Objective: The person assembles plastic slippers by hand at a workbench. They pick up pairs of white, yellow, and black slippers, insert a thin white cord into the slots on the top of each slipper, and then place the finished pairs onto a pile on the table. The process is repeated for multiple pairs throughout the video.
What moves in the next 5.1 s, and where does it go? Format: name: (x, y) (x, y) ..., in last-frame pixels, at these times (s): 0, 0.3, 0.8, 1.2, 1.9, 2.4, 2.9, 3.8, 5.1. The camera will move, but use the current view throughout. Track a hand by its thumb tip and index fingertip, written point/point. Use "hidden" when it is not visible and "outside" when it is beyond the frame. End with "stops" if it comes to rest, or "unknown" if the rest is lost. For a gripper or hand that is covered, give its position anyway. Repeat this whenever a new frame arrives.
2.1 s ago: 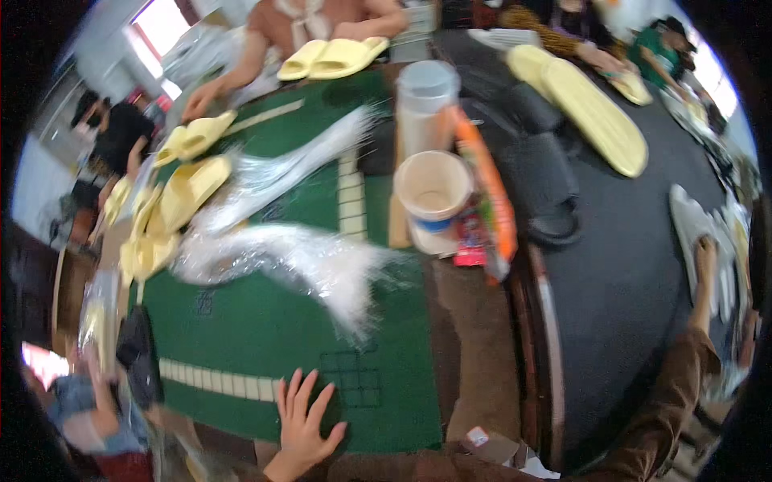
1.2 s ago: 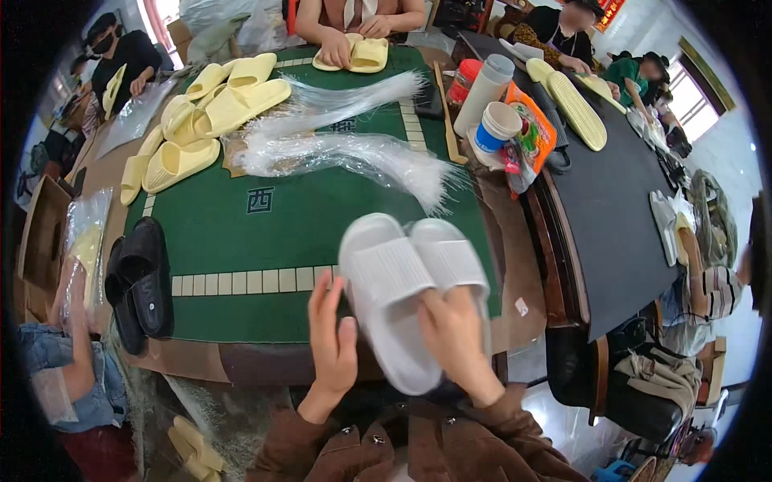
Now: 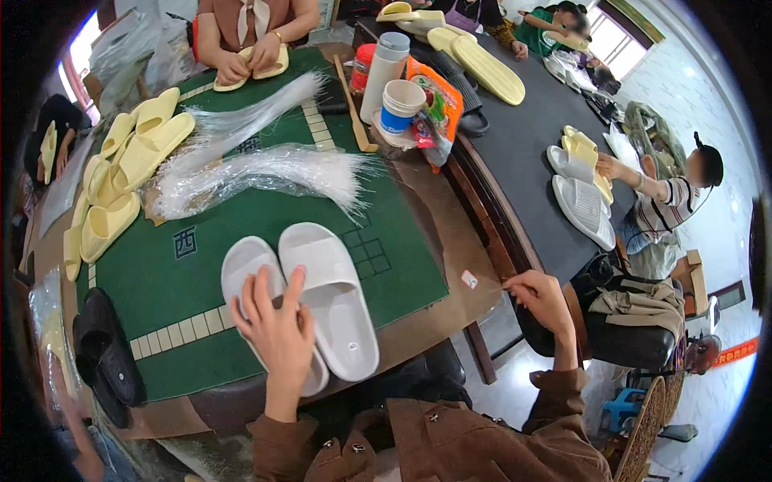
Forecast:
thin white plastic cord: hidden hidden hidden (477, 207) (532, 292) (501, 343) (385, 387) (307, 310) (264, 246)
left hand: (299, 309)/(300, 272) (295, 307)/(295, 272) (261, 225)/(252, 196) (256, 193)/(257, 167) (266, 186)/(262, 165) (378, 355)/(382, 343) (305, 378)/(295, 360) (315, 308)/(289, 300) (315, 296)/(293, 298)
right hand: (517, 284)/(510, 279) (455, 232)/(451, 225) (403, 175)/(404, 172) (482, 206)/(476, 200) (560, 285)/(549, 280) (559, 347)/(555, 349) (442, 318)/(436, 303) (306, 296)/(315, 302) (261, 237)/(261, 237)

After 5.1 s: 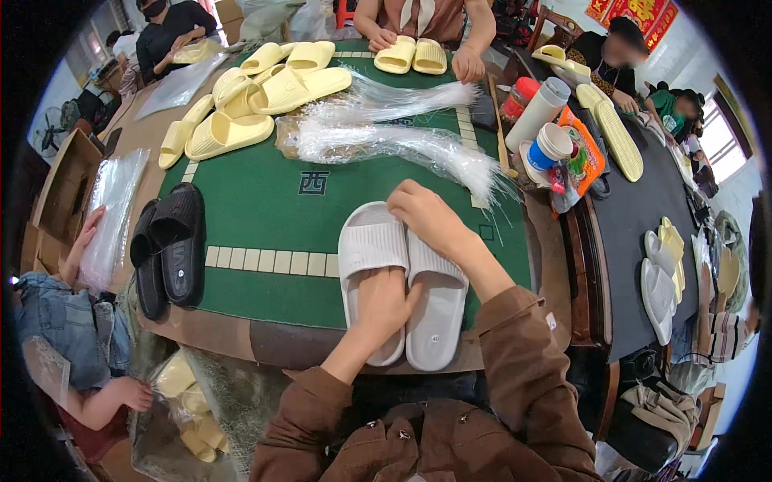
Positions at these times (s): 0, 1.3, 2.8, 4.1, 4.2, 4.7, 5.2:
light grey slipper: (656, 300) (656, 300) (656, 300) (656, 300) (656, 300) (639, 297) (624, 283)
light grey slipper: (660, 257) (660, 257) (660, 257) (660, 257) (660, 257) (660, 257) (643, 253)
thin white plastic cord: (394, 218) (399, 197) (399, 205) (410, 212) stops
left hand: (422, 281)/(398, 275) (398, 201)/(396, 192) (393, 205)/(398, 209) (385, 214)/(388, 190) (386, 224)/(392, 197) (394, 329)/(400, 288) (410, 315)/(412, 276)
right hand: (397, 209)/(395, 209) (413, 201)/(407, 191) (407, 207)/(406, 202) (625, 290)/(627, 276) (646, 303)/(650, 290) (658, 307)/(657, 292) (631, 282)/(643, 264)

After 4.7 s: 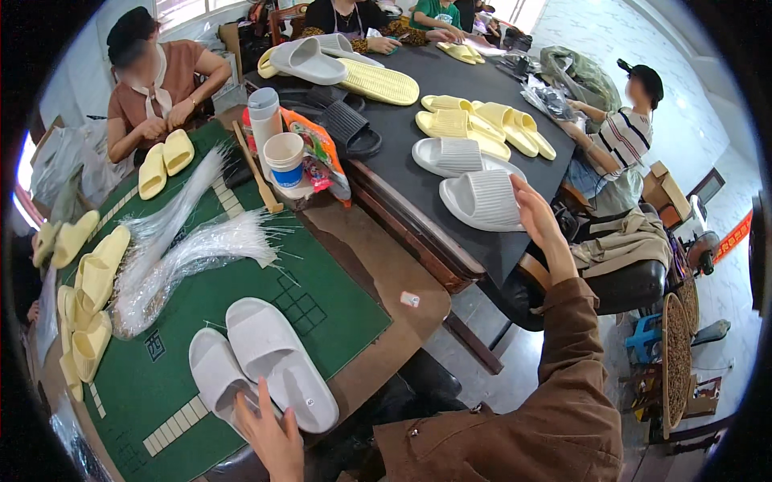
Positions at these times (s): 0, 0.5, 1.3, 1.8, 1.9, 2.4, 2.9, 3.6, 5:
light grey slipper: (232, 386) (232, 389) (145, 446) (128, 469) stops
light grey slipper: (281, 364) (280, 363) (168, 423) (133, 443) stops
light grey slipper: (487, 201) (464, 199) (290, 385) (252, 396) (252, 396) (255, 391) (251, 394) (234, 391) (234, 390)
light grey slipper: (463, 159) (460, 159) (296, 330) (273, 356) stops
thin white plastic cord: (215, 325) (214, 321) (123, 385) hidden hidden hidden hidden hidden hidden
thin white plastic cord: hidden hidden hidden hidden hidden hidden (220, 286) (368, 294) (407, 290)
left hand: (283, 414)/(256, 384) (291, 391)/(263, 364) (169, 444)/(154, 431) (143, 452)/(124, 441) (177, 424)/(153, 405) (270, 364)/(257, 333) (271, 363)/(255, 334) (253, 365)/(240, 334) (259, 313)/(262, 294)
right hand: (519, 189)/(509, 175) (475, 189)/(476, 163) (303, 351)/(305, 336) (299, 320)/(287, 319) (275, 295)/(266, 294) (235, 288)/(234, 284) (223, 281)/(221, 280) (392, 295)/(373, 290) (407, 303)/(401, 312)

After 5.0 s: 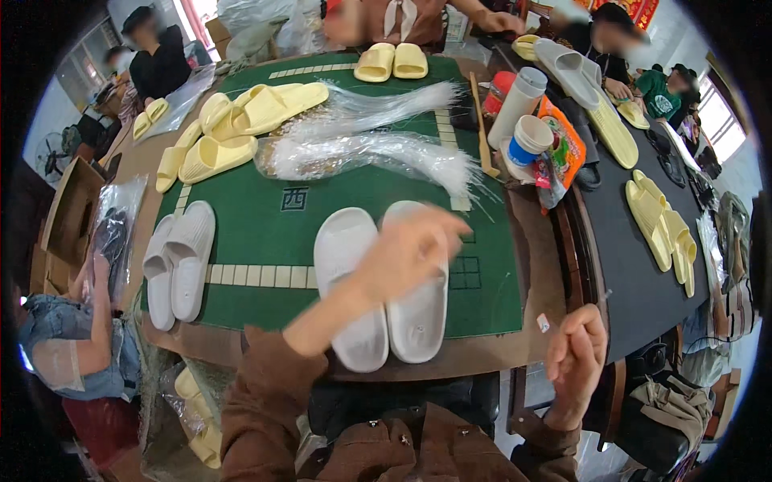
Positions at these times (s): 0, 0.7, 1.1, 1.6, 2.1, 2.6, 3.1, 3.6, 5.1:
thin white plastic cord: (585, 313) (415, 373) (389, 291) (388, 283) (386, 280) (401, 275) (407, 288) (388, 271) (404, 211)
left hand: (452, 245)/(460, 232) (368, 360)/(371, 353) (384, 307)/(364, 275) (400, 292)/(371, 277) (392, 280)/(372, 273) (403, 278)/(377, 277) (401, 276)/(375, 271) (386, 281)/(365, 271) (400, 282)/(366, 265)
right hand: (578, 323)/(569, 327) (560, 328)/(567, 311) (408, 301)/(405, 289) (395, 273)/(397, 274) (390, 280)/(396, 275) (418, 288)/(417, 279) (433, 317)/(423, 301) (410, 282)/(404, 260) (426, 208)/(422, 203)

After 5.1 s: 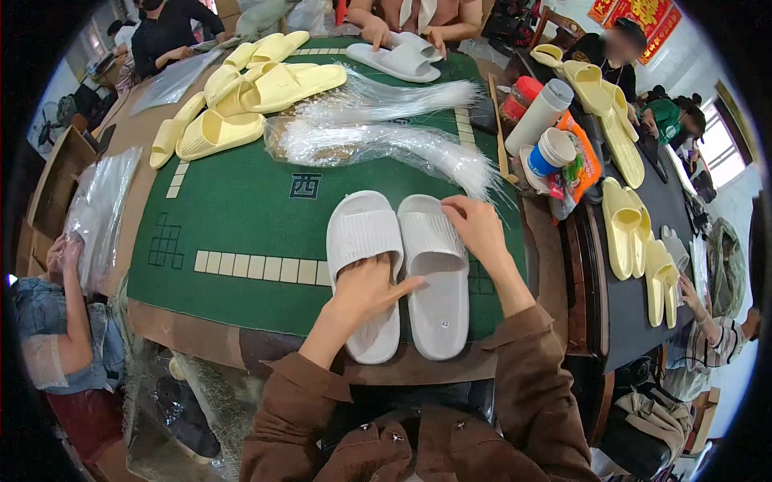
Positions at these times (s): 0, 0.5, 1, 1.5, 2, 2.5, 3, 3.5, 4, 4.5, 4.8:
light grey slipper: (365, 275) (370, 287) (369, 297) (367, 305) stops
thin white plastic cord: (428, 210) (396, 210) (418, 202) (405, 199) (402, 198) (399, 198) (398, 198) (400, 197) (404, 203) stops
left hand: (420, 283)/(381, 261) (417, 294)/(387, 273) (411, 310)/(394, 285) (405, 203)/(406, 197) (394, 195)/(397, 198) (394, 199)/(396, 203) (395, 201)/(398, 205) (395, 203)/(398, 206) (398, 205)/(399, 212) (396, 211)/(395, 215) (396, 224)/(397, 202)
right hand: (450, 208)/(446, 202) (397, 199)/(396, 195) (421, 190)/(420, 190) (409, 200)/(412, 194) (419, 196)/(414, 193) (409, 203)/(408, 198) (409, 204)/(407, 199) (410, 203)/(408, 196) (414, 205)/(413, 201) (430, 207)/(432, 191) (633, 245)/(632, 236)

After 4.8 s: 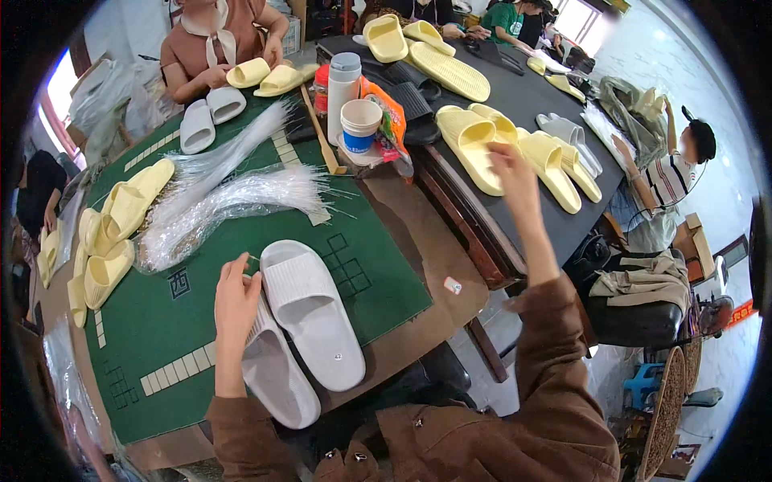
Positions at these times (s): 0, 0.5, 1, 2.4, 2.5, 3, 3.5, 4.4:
light grey slipper: (274, 360) (253, 348) (255, 353) (108, 409) stops
light grey slipper: (312, 313) (306, 314) (303, 317) (116, 376) stops
pale yellow slipper: (472, 148) (471, 149) (424, 287) (259, 346) (246, 346) (239, 345) (231, 333) (234, 340)
pale yellow slipper: (499, 133) (496, 128) (426, 201) (296, 306) (291, 315) (282, 322) (281, 308) (278, 315)
pale yellow slipper: (577, 170) (577, 170) (577, 170) (577, 170) (577, 170) (577, 170) (577, 170) (558, 160)
left hand: (254, 276)/(246, 257) (316, 370)/(299, 337) (317, 353)/(284, 326) (282, 336)/(248, 309) (272, 335)/(241, 308) (287, 361)/(257, 332) (282, 336)/(261, 306) (277, 340)/(254, 317)
right hand: (492, 156)/(489, 148) (479, 133)/(489, 123) (436, 249)/(426, 213) (327, 314)/(316, 276) (321, 330)/(311, 289) (419, 283)/(405, 266) (583, 197)/(582, 189) (548, 160)/(551, 157)

